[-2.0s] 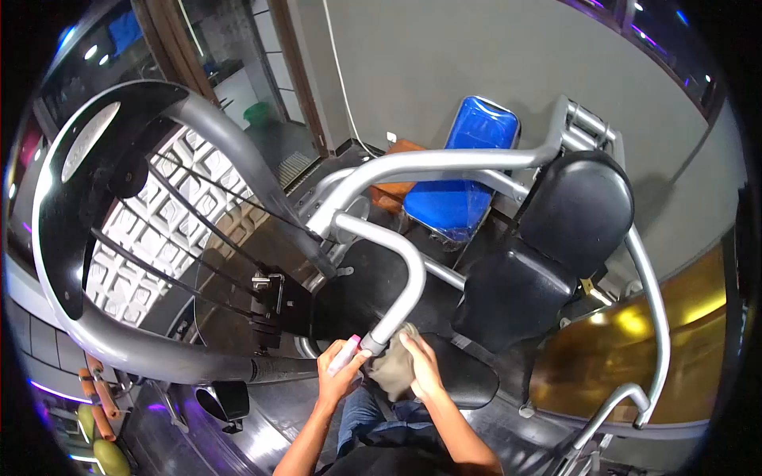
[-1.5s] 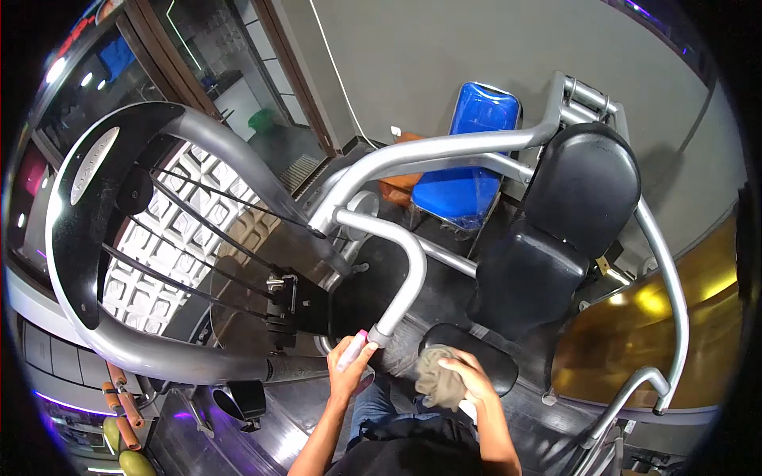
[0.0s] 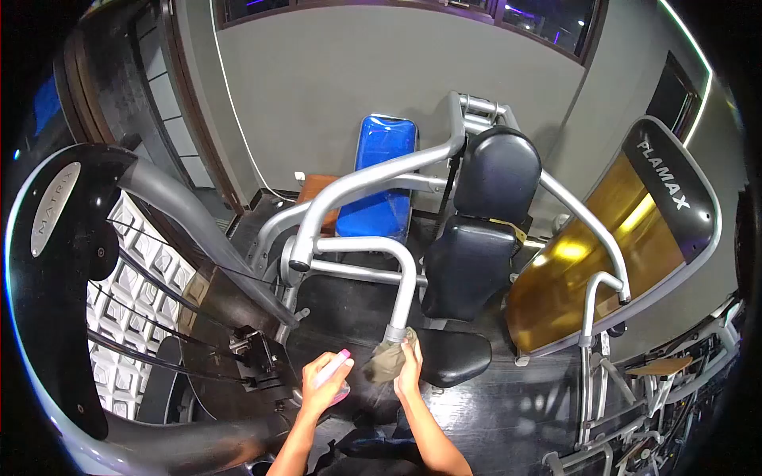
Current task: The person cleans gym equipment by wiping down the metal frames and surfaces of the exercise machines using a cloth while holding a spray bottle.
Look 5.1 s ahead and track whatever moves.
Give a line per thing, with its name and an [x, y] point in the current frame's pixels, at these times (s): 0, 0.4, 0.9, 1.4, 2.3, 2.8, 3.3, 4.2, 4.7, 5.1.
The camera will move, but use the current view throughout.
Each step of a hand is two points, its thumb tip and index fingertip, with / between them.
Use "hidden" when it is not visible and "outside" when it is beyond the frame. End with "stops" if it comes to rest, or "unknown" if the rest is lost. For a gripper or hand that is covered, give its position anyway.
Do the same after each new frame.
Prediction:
clear spray bottle with pink nozzle: [333, 374] [330, 378] [323, 378] [307, 374] [322, 380] [313, 378] [318, 377] [331, 384] [332, 415] [342, 461]
olive-grey cleaning cloth: [388, 357] [361, 352] [402, 348] [415, 333] [380, 374] [388, 387] [384, 377] [426, 381] [403, 383] [382, 390]
left hand: [351, 359]/[346, 366] [345, 358]/[343, 364] [338, 360]/[338, 366] [318, 354]/[319, 360] [335, 358]/[334, 363] [324, 353]/[324, 358] [331, 355]/[330, 360] [347, 364]/[345, 368] [342, 396]/[340, 398] [335, 440]/[343, 446]
right hand: [406, 338]/[404, 328] [379, 338]/[363, 329] [400, 353]/[397, 333] [375, 328]/[379, 320] [398, 349]/[383, 347] [411, 359]/[396, 356] [405, 349]/[388, 346] [451, 357]/[433, 352] [401, 359]/[391, 354] [377, 378]/[363, 372]

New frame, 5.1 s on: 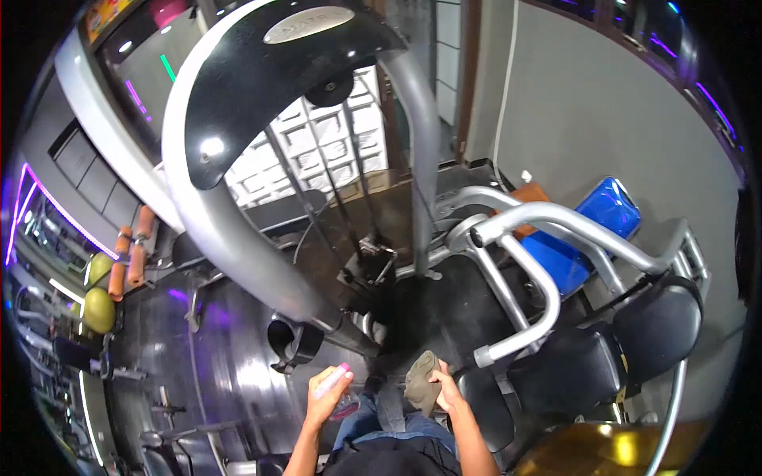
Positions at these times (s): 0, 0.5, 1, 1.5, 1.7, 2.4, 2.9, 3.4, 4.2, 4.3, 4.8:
clear spray bottle with pink nozzle: [336, 387] [330, 393] [335, 390] [329, 384] [328, 387] [320, 389] [321, 386] [314, 379] [302, 369] [301, 367] [297, 365]
olive-grey cleaning cloth: [421, 382] [397, 374] [370, 338] [359, 332] [355, 346] [345, 348] [340, 352] [362, 334] [359, 339] [357, 339] [349, 341]
left hand: [353, 372]/[350, 381] [341, 378]/[342, 385] [349, 380]/[347, 383] [344, 377]/[342, 380] [343, 381]/[341, 384] [336, 386]/[333, 385] [337, 384]/[335, 380] [329, 379]/[326, 370] [315, 371]/[312, 366] [313, 369]/[308, 365] [303, 368]/[303, 365]
right hand: [430, 371]/[428, 356] [398, 363]/[402, 348] [366, 343]/[371, 331] [359, 340]/[362, 324] [360, 346]/[372, 335] [353, 345]/[344, 339] [353, 346]/[352, 340] [363, 334]/[368, 328] [358, 337]/[366, 330] [355, 337]/[363, 329] [340, 343]/[349, 334]

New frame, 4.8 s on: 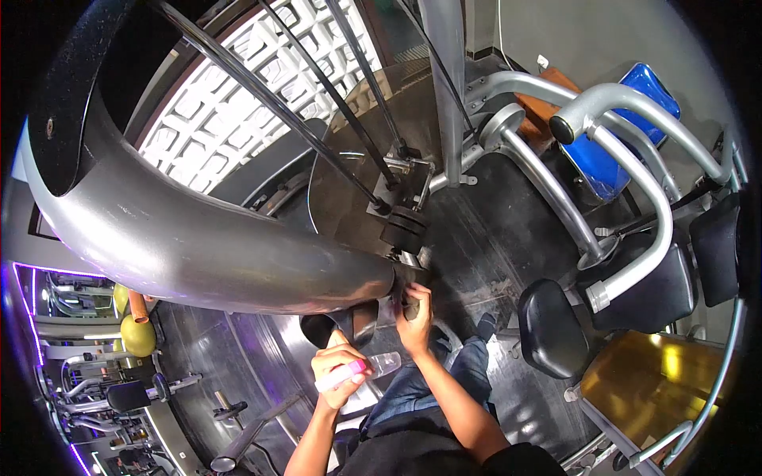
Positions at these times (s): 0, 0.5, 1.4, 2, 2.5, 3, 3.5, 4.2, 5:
clear spray bottle with pink nozzle: [357, 370] [357, 370] [356, 368] [357, 365] [365, 367] [371, 344] [363, 342] [358, 343] [332, 373]
olive-grey cleaning cloth: [408, 297] [406, 305] [405, 304] [412, 295] [392, 274] [385, 246] [397, 251] [384, 247] [401, 274]
left hand: [367, 374]/[365, 366] [365, 374]/[363, 365] [365, 371]/[366, 361] [365, 367]/[366, 356] [385, 353]/[378, 349] [387, 327]/[378, 326] [376, 326]/[366, 323] [368, 333]/[363, 321] [333, 373]/[347, 354]
right hand: [398, 302]/[407, 289] [390, 310]/[398, 297] [396, 305]/[396, 287] [403, 290]/[411, 274] [385, 269]/[386, 247] [378, 245]/[371, 225] [389, 256]/[381, 242] [377, 250]/[367, 235] [391, 280]/[388, 260]

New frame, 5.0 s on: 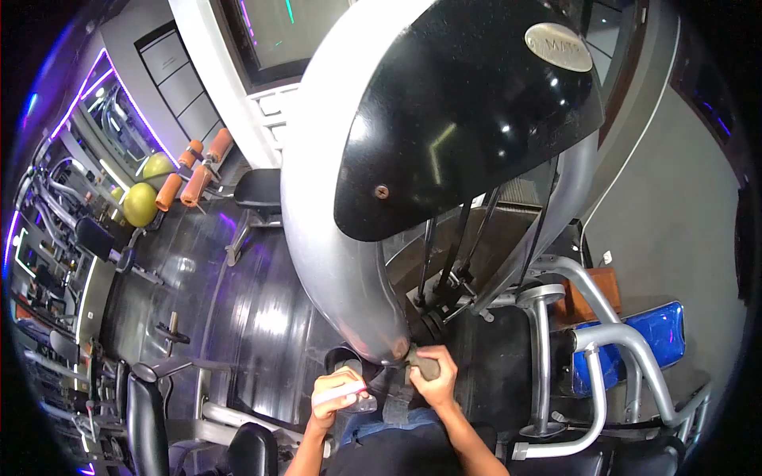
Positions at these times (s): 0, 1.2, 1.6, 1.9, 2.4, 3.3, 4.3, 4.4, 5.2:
clear spray bottle with pink nozzle: [348, 396] [311, 369] [302, 362] [300, 361] [294, 367] [283, 359] [313, 386] [320, 391] [337, 389]
olive-grey cleaning cloth: [421, 364] [391, 361] [387, 384] [373, 368] [373, 376] [383, 371] [423, 360] [422, 357] [422, 324]
left hand: [354, 398]/[362, 390] [315, 369]/[329, 371] [308, 364]/[322, 367] [307, 360]/[321, 363] [303, 367]/[314, 372] [297, 360]/[304, 362] [322, 380]/[335, 379] [331, 386]/[342, 384] [346, 378]/[356, 376]
right hand: [412, 364]/[420, 352] [375, 362]/[388, 352] [379, 380]/[379, 371] [364, 366]/[369, 355] [367, 379]/[363, 366] [370, 370]/[372, 362] [412, 355]/[420, 338] [415, 346]/[423, 327] [406, 307]/[404, 289]

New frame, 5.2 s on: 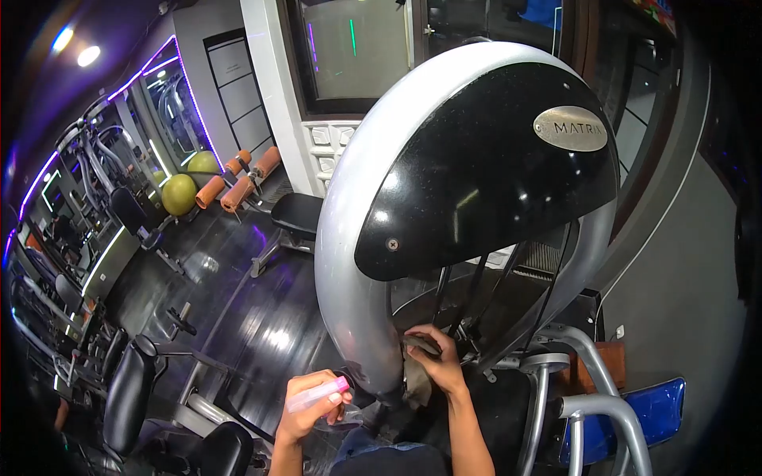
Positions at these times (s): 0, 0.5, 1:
olive-grey cleaning cloth: [417, 364] [411, 333] [391, 327]
left hand: [336, 392]/[345, 393] [332, 387]/[341, 387] [325, 382]/[332, 383]
right hand: [406, 347]/[407, 331] [396, 332]/[402, 305] [375, 325]/[380, 305]

